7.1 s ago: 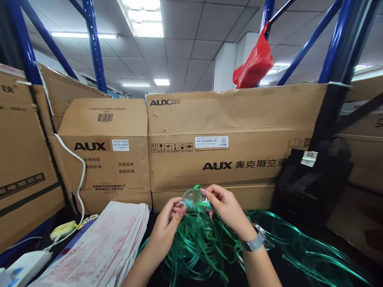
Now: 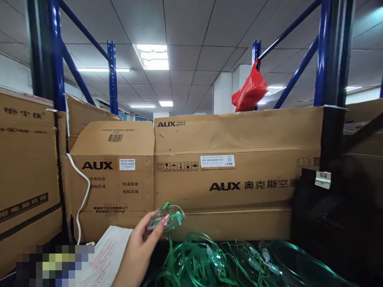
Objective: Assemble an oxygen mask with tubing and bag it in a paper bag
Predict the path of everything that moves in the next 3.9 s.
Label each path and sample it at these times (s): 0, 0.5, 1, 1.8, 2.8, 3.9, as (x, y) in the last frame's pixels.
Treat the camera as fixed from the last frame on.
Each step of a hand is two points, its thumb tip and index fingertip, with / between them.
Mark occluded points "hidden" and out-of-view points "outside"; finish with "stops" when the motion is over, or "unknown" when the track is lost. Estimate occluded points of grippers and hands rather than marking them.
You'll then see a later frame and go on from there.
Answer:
green elastic strap: (170, 239) (172, 250) (171, 245) (174, 233) (171, 233) (175, 234)
left hand: (167, 219)/(169, 213) (166, 218)/(167, 211) (168, 219)/(169, 212) (172, 220)/(174, 213) (168, 218)/(170, 209) (174, 221)/(173, 208)

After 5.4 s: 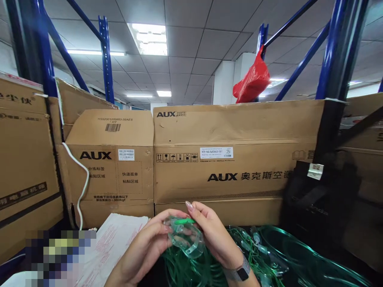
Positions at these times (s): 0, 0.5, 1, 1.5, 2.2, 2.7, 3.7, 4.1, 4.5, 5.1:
clear oxygen mask: (186, 235) (181, 239) (179, 238) (176, 240) (173, 235) (177, 231) (150, 233) (147, 234) (143, 239) (143, 239)
green elastic strap: (183, 222) (186, 228) (194, 212) (185, 220) (176, 221) (188, 212) (192, 251) (192, 251) (186, 269) (200, 268)
left hand: (172, 225)/(187, 215) (175, 231)/(183, 223) (177, 228)/(184, 222) (175, 216)/(183, 216) (170, 214)/(178, 212) (173, 211)/(179, 214) (150, 205)/(157, 215) (144, 208)/(153, 214) (140, 211)/(151, 215) (141, 211)/(151, 213)
right hand: (188, 203)/(192, 217) (191, 209)/(198, 221) (205, 196)/(210, 207) (185, 207)/(185, 217) (184, 214)/(191, 229) (194, 204)/(198, 216) (197, 205)/(203, 219) (198, 211)/(203, 223) outside/(193, 281) (211, 259)/(212, 265)

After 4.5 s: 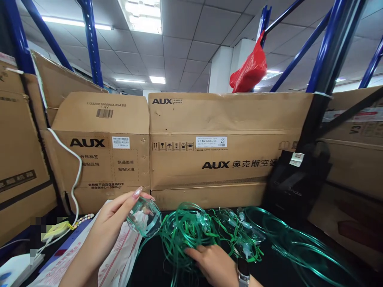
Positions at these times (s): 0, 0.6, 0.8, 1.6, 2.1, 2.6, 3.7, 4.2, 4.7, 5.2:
clear oxygen mask: (144, 218) (145, 218) (146, 218) (171, 250) (158, 221) (180, 214) (182, 221) (182, 223) (179, 225) (178, 223)
green elastic strap: (183, 242) (196, 239) (229, 213) (220, 212) (248, 193) hidden hidden hidden hidden hidden
left hand: (141, 194)/(151, 198) (142, 194)/(151, 196) (143, 195)/(151, 197) (177, 220)/(180, 203) (158, 202)/(161, 201) (175, 195)/(181, 197) (191, 233)/(186, 207) (191, 236)/(187, 208) (187, 233)/(186, 213) (187, 231)/(187, 212)
right hand: (203, 260)/(188, 251) (204, 233)/(204, 238) (241, 193)/(242, 196) (230, 185)/(230, 186) (250, 182)/(251, 187) (209, 201)/(206, 211) (200, 229)/(190, 207) (203, 229)/(192, 212) (200, 231)/(189, 217) (200, 230)/(191, 218)

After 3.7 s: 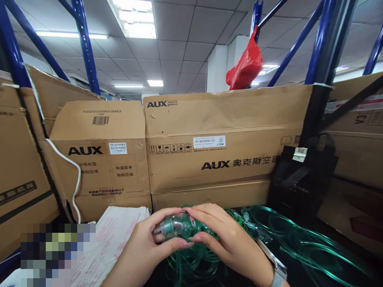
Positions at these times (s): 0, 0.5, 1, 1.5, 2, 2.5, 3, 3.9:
clear oxygen mask: (178, 227) (178, 230) (176, 231) (174, 230) (177, 232) (186, 233) (181, 217) (157, 218)
left hand: (187, 240)/(183, 212) (188, 243)/(184, 213) (184, 240)/(183, 218) (185, 238)/(184, 218) (188, 239)/(186, 219) (193, 243)/(191, 219) (184, 224)/(181, 204) (161, 220)/(158, 200)
right hand: (197, 236)/(186, 212) (200, 236)/(187, 218) (198, 237)/(186, 223) (197, 237)/(188, 224) (195, 229)/(191, 228) (211, 203)/(210, 216) (202, 209)/(195, 207) outside

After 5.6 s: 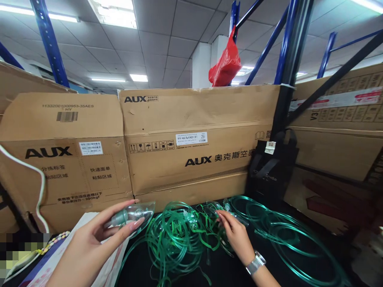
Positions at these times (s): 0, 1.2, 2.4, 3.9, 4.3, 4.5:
clear oxygen mask: (133, 216) (184, 269) (221, 212) stops
coiled green oxygen tubing: (175, 239) (175, 239) (168, 274) outside (186, 279) (170, 266)
left hand: (138, 222)/(136, 203) (185, 284)/(187, 259) (158, 254)/(157, 250) (178, 280)/(187, 271) (183, 278)/(187, 274) (164, 265)/(174, 255)
right hand: (219, 215)/(215, 212) (190, 263)/(186, 254) (228, 216)/(225, 210) (189, 255)/(186, 248) (198, 241)/(200, 238) (195, 229)/(197, 234)

